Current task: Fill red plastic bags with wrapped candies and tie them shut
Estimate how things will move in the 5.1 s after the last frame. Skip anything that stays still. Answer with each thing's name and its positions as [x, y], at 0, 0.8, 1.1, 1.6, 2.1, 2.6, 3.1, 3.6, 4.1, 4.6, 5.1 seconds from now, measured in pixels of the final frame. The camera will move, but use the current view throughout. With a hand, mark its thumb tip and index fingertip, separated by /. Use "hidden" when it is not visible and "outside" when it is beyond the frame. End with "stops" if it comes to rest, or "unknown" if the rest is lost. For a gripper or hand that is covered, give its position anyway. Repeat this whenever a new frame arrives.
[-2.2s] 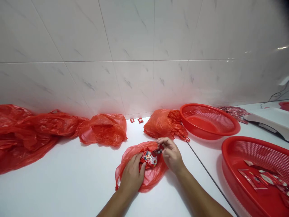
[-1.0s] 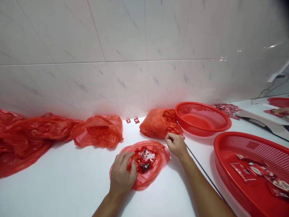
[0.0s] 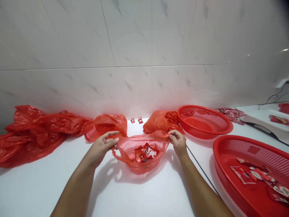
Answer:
red plastic bag: [142, 154] [133, 150] [150, 145] [143, 144] [143, 147] [145, 167] [150, 159] [149, 158] [145, 157] [148, 159] [148, 146]
left hand: [119, 140]/[118, 133] [113, 118]/[112, 115] [122, 118]/[119, 116] [119, 116]/[117, 113] [125, 121]/[125, 117] [135, 131]/[138, 125] [136, 129]/[134, 132] [139, 131]/[138, 136] [146, 143]/[146, 122] [143, 128]/[148, 125] [132, 129]/[131, 133]
right hand: [169, 135]/[168, 135] [164, 120]/[168, 129] [164, 115]/[159, 116] [153, 121]/[151, 112] [143, 128]/[142, 119] [132, 136]/[135, 147] [144, 123]/[142, 137] [144, 123]/[143, 134] [146, 143]/[146, 144] [148, 132]/[143, 135] [160, 130]/[167, 133]

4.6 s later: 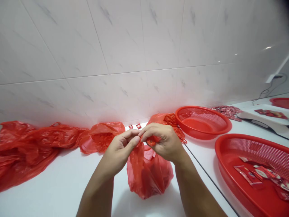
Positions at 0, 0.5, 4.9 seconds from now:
red plastic bag: [149, 172] [149, 155] hidden
left hand: [142, 137]/[147, 133] [130, 138]/[129, 142] unknown
right hand: [148, 140]/[142, 145] [160, 136]/[167, 139] [142, 149]/[143, 149]

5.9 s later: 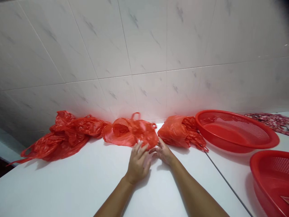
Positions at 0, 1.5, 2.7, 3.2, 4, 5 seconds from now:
red plastic bag: [144, 133] [164, 157] [168, 158] [165, 173] [168, 167] [168, 167]
left hand: [148, 159]/[151, 151] [142, 152]/[142, 155] [165, 170]/[163, 175] [163, 178]/[157, 161] [162, 178]/[160, 153] [157, 176]/[160, 159]
right hand: [155, 147]/[151, 140] [192, 144]/[191, 144] [173, 167]/[174, 163] [175, 193]/[169, 163] [179, 157]/[179, 152] [175, 185]/[170, 152]

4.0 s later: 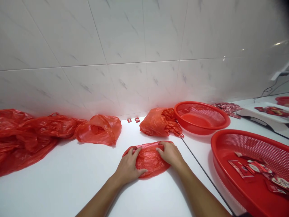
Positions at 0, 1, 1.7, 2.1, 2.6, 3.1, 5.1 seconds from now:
red plastic bag: [148, 159] [148, 159] [147, 158] [146, 164] [142, 164] [140, 162] [145, 161]
left hand: [143, 170]/[141, 147] [138, 170]/[141, 152] [143, 170]/[147, 156] [139, 168]/[143, 159] [139, 179]/[138, 153] [140, 176]/[135, 151] [141, 172]/[136, 151]
right hand: [159, 148]/[159, 143] [155, 174]/[151, 145] [153, 152]/[153, 141] [151, 149]/[148, 149] [145, 161]/[140, 155] [139, 169]/[143, 148] unknown

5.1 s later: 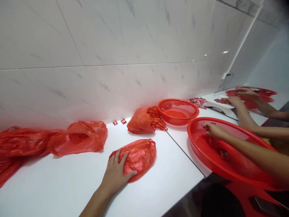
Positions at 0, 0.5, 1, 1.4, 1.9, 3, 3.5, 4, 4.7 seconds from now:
red plastic bag: [136, 158] [136, 158] [136, 158] [136, 158] [134, 163] [133, 163] [130, 164] stops
bunch of red wrapped candies: hidden [223, 157] [218, 148] [174, 150] [136, 152] [136, 155] [135, 156] [135, 156] [134, 162]
left hand: [134, 171]/[127, 153] [135, 172]/[127, 154] [135, 172]/[128, 154] [137, 172]/[128, 154] [138, 177]/[129, 156] [123, 163]/[125, 153] [121, 163]/[124, 154] [121, 162]/[124, 156] [121, 160]/[121, 153]

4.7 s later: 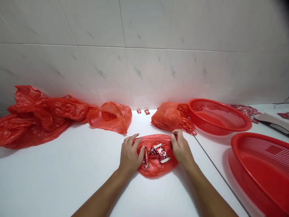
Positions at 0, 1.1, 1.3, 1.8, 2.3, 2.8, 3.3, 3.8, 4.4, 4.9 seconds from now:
red plastic bag: [154, 156] [155, 154] [156, 154] [154, 153] [153, 152] [155, 151] [152, 152] [153, 144] [153, 144] [153, 138]
bunch of red wrapped candies: [157, 154] [157, 154] [157, 154] [155, 154] [154, 156] [154, 152] [151, 153] [150, 149] hidden hidden
left hand: [143, 146]/[143, 139] [134, 140]/[132, 137] [133, 137]/[132, 137] [131, 140]/[130, 134] [129, 141]/[126, 141] [132, 144]/[132, 140] [133, 140]/[134, 144] [130, 128]/[137, 127] [132, 100]/[133, 96] [135, 104]/[136, 96]
right hand: [173, 135]/[172, 136] [175, 137]/[171, 133] [187, 131]/[185, 134] [173, 137]/[173, 136] [178, 134]/[183, 128] [182, 133]/[183, 137] [164, 130]/[181, 133] [168, 104]/[164, 107] [155, 121]/[153, 120] [159, 109]/[154, 99]

